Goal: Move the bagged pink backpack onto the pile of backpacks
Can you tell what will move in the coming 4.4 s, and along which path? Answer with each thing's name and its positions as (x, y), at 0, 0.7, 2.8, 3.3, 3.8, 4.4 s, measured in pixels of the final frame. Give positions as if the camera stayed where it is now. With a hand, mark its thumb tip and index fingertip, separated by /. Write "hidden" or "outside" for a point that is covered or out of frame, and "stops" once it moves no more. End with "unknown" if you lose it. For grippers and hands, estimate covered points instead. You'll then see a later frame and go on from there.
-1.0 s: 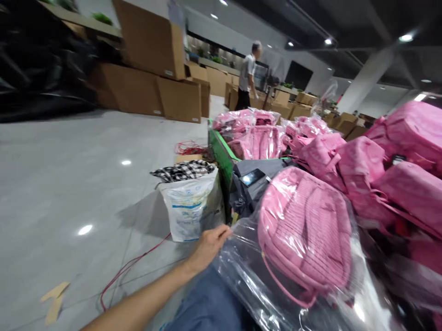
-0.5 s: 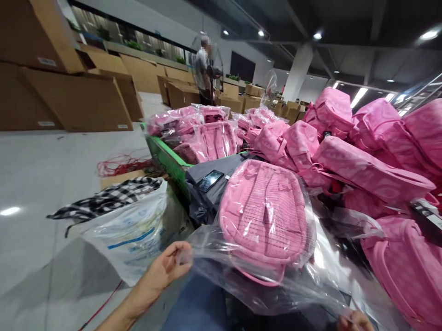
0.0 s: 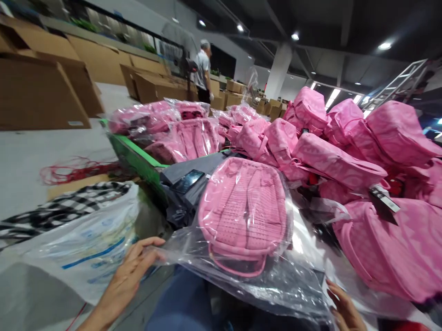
strip of clear tape: hidden hidden hidden outside outside (257, 230)
left hand: (155, 252)/(163, 262) (172, 235)/(175, 225) unknown
right hand: (331, 312)/(330, 289) (318, 262)/(310, 263) outside outside outside (262, 247)/(265, 248)

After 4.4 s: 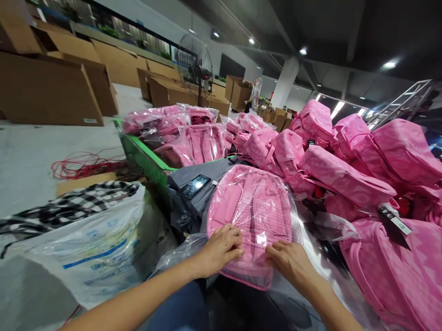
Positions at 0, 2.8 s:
left hand: (244, 251)/(234, 254) (217, 242)/(210, 240)
right hand: (267, 261)/(270, 262) (238, 316)/(256, 316)

